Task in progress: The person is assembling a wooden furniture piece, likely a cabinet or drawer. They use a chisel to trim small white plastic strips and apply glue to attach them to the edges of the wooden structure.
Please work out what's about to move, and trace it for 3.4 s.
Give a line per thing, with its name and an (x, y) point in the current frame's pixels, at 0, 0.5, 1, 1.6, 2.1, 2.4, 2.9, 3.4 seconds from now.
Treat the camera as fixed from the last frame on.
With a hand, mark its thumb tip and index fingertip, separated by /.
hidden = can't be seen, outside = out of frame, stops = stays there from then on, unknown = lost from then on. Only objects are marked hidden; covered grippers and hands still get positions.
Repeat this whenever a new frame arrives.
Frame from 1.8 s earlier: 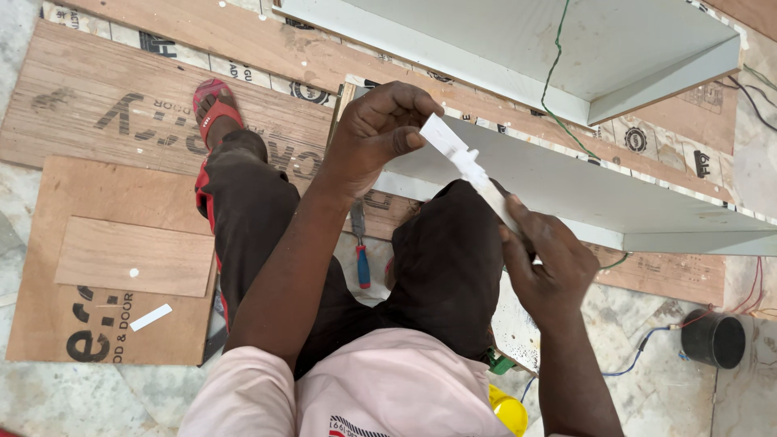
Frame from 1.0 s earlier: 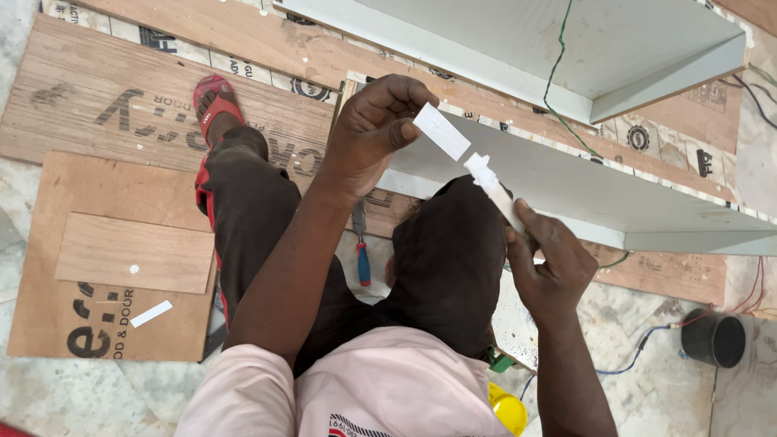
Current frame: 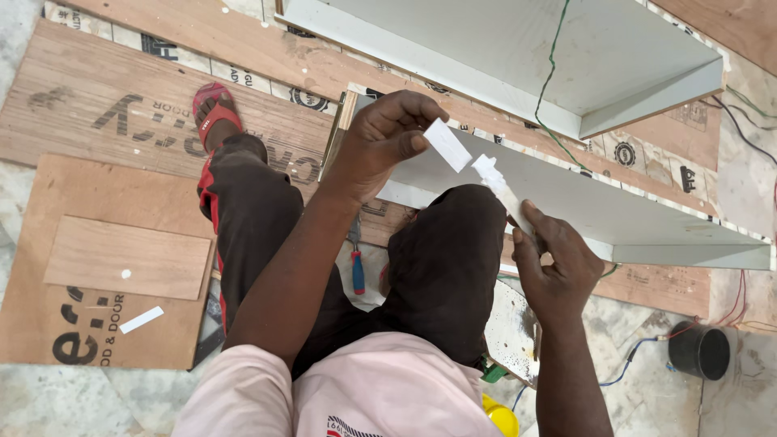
left hand: (424, 143)/(433, 117) (430, 146)/(438, 121) (429, 145)/(436, 121) (430, 146)/(442, 125) (431, 146)/(440, 120) (437, 150)/(444, 124) (439, 149)/(444, 121) (430, 143)/(434, 114)
right hand: (515, 225)/(528, 202) (523, 225)/(531, 203) (526, 226)/(537, 203) (524, 219)/(529, 197) (515, 233)/(526, 209) (502, 224)/(517, 198) (502, 227)/(515, 200) (498, 231)/(511, 207)

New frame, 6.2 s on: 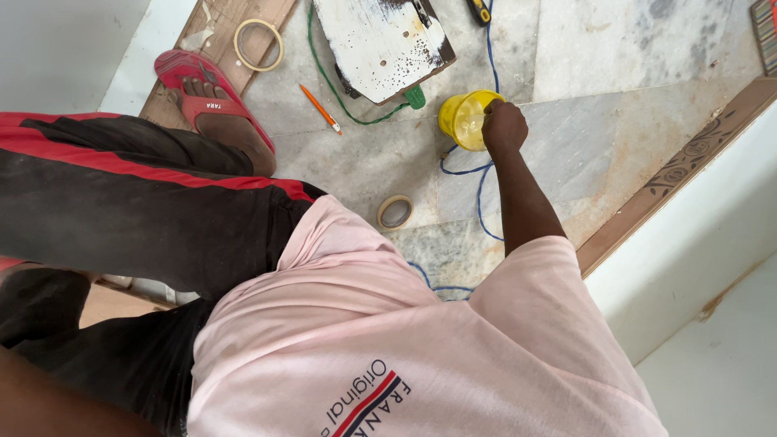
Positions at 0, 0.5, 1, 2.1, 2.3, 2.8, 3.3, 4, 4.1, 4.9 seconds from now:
flat glue spreader blade: (487, 112) (490, 111) (507, 93) hidden hidden hidden hidden hidden hidden hidden
right hand: (492, 115)/(489, 111) (497, 116)/(494, 106) (572, 30)/(576, 25) outside outside outside outside outside outside outside

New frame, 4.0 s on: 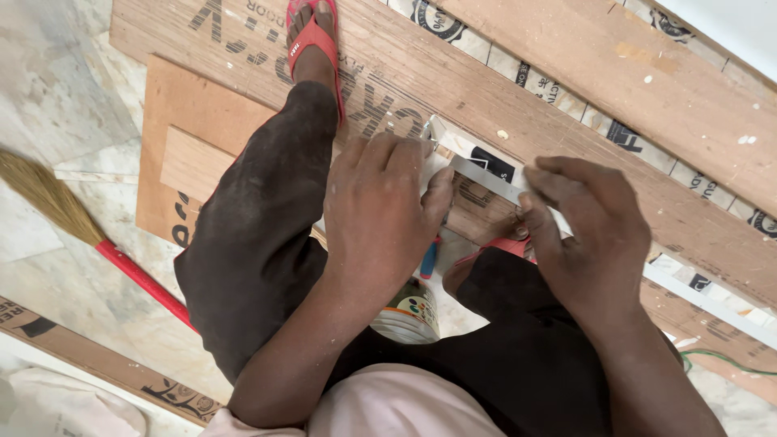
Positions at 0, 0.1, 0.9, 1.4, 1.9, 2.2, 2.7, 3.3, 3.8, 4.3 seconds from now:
small white laminate strip: (433, 170) (436, 166) (437, 165) (441, 161) (447, 183) (437, 202) (440, 192) (431, 184) stops
left hand: (443, 173)/(421, 154) (445, 172)/(422, 157) (445, 174)/(424, 157) (447, 170)/(428, 158) (442, 189)/(416, 142) (431, 241)/(416, 195) (413, 221)/(414, 196) (426, 213)/(417, 195) stops
right hand: (527, 195)/(538, 174) (516, 206)/(526, 176) (509, 221)/(520, 180) (507, 217)/(521, 179) (499, 189)/(505, 165) (474, 178)/(481, 168) (466, 171)/(487, 164) (452, 164)/(475, 151) (456, 162)/(478, 154) (479, 146)/(481, 134)

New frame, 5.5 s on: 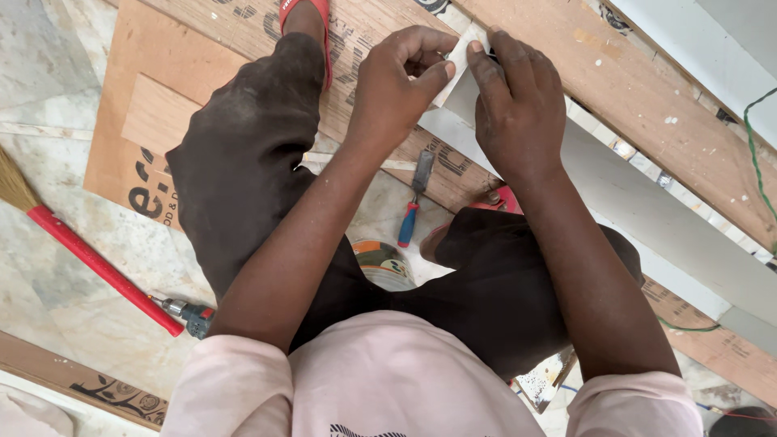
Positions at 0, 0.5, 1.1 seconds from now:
small white laminate strip: (458, 63) (466, 47) (465, 48)
left hand: (450, 68)/(450, 44) (454, 49)/(444, 35) (452, 87)/(447, 68)

